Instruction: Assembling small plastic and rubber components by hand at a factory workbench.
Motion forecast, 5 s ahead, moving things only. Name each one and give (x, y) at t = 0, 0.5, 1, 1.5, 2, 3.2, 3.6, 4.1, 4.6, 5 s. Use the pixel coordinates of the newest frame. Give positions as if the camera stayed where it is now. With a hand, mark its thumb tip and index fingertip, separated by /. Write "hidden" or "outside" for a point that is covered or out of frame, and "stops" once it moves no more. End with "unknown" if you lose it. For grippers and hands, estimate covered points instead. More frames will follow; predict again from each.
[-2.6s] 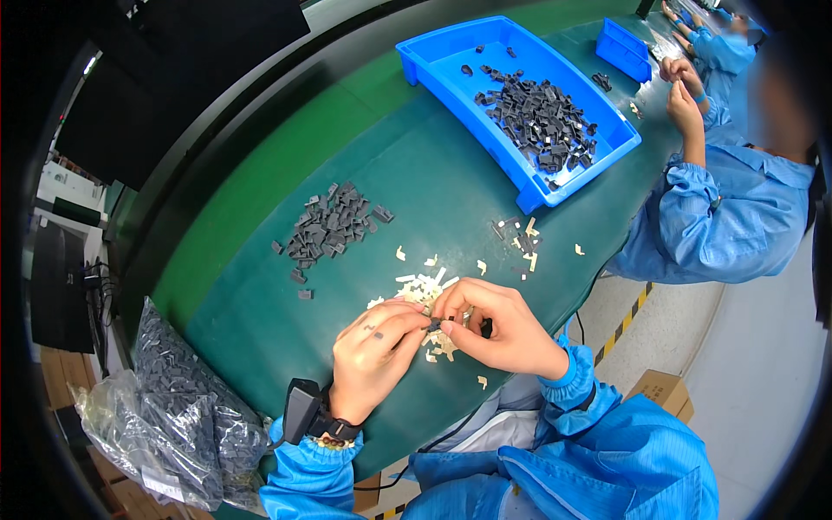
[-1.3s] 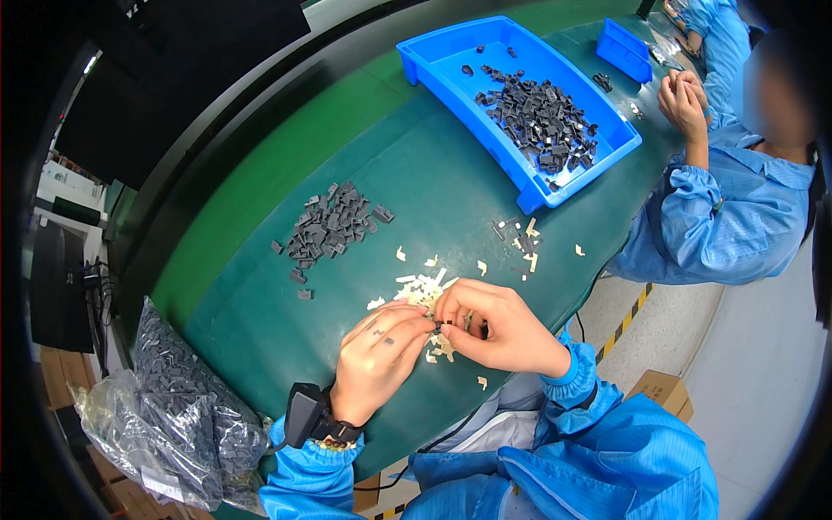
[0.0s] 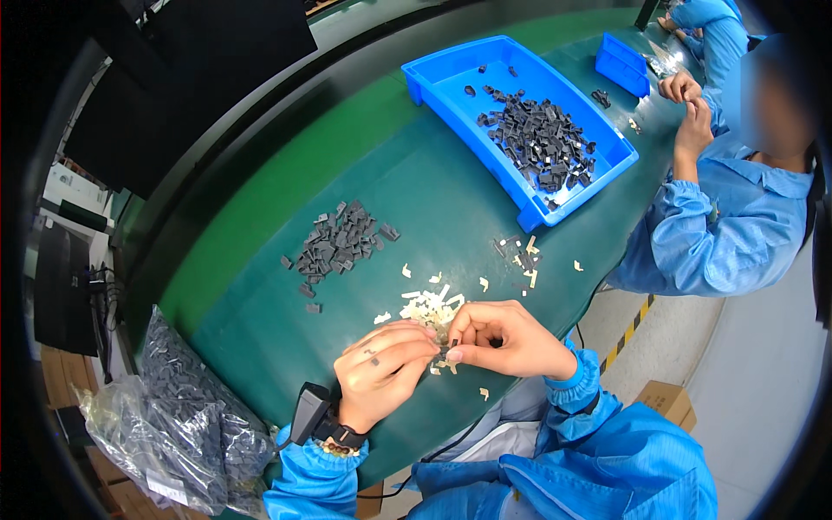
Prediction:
small dark gray plastic part: (443, 351) (445, 366) (443, 359) (446, 355) (436, 356) (492, 274) (589, 161) (569, 99) hidden hidden
left hand: (427, 348)/(432, 346) (432, 358)/(436, 356) (434, 355)/(429, 350) (436, 352)/(432, 346) (434, 353)/(402, 336) unknown
right hand: (451, 354)/(458, 344) (453, 370)/(472, 355) (459, 355)/(460, 338) (460, 356)/(457, 343) (447, 365)/(435, 347) (499, 280)/(491, 265) (591, 171)/(590, 156) (564, 101)/(571, 90) (536, 96)/(532, 93) outside/(215, 436)

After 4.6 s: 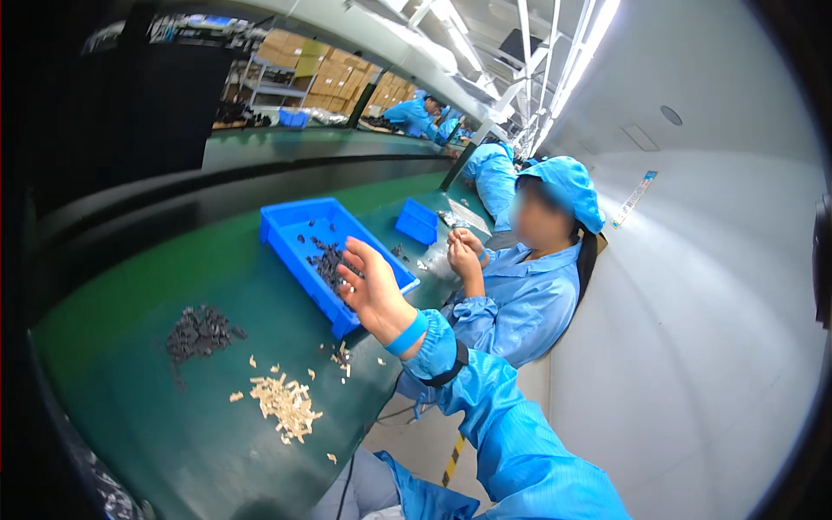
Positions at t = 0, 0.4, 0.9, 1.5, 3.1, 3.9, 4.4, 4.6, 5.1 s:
right hand: (353, 238)/(350, 239) (315, 417)/(215, 320) outside (306, 406)/(284, 261) unknown

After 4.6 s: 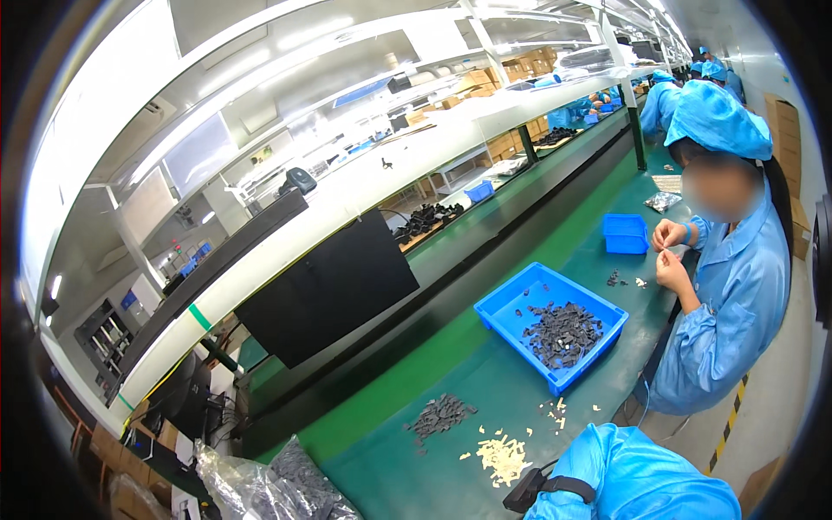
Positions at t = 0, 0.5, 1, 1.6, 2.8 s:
left hand: (455, 420)/(497, 403) (451, 426)/(494, 409) (463, 394)/(474, 415) (409, 349)/(428, 348) (360, 295)/(371, 289)
right hand: (437, 462)/(438, 432) (383, 465)/(389, 442) (422, 433)/(425, 433) (404, 348)/(402, 369) (367, 297)/(377, 305)

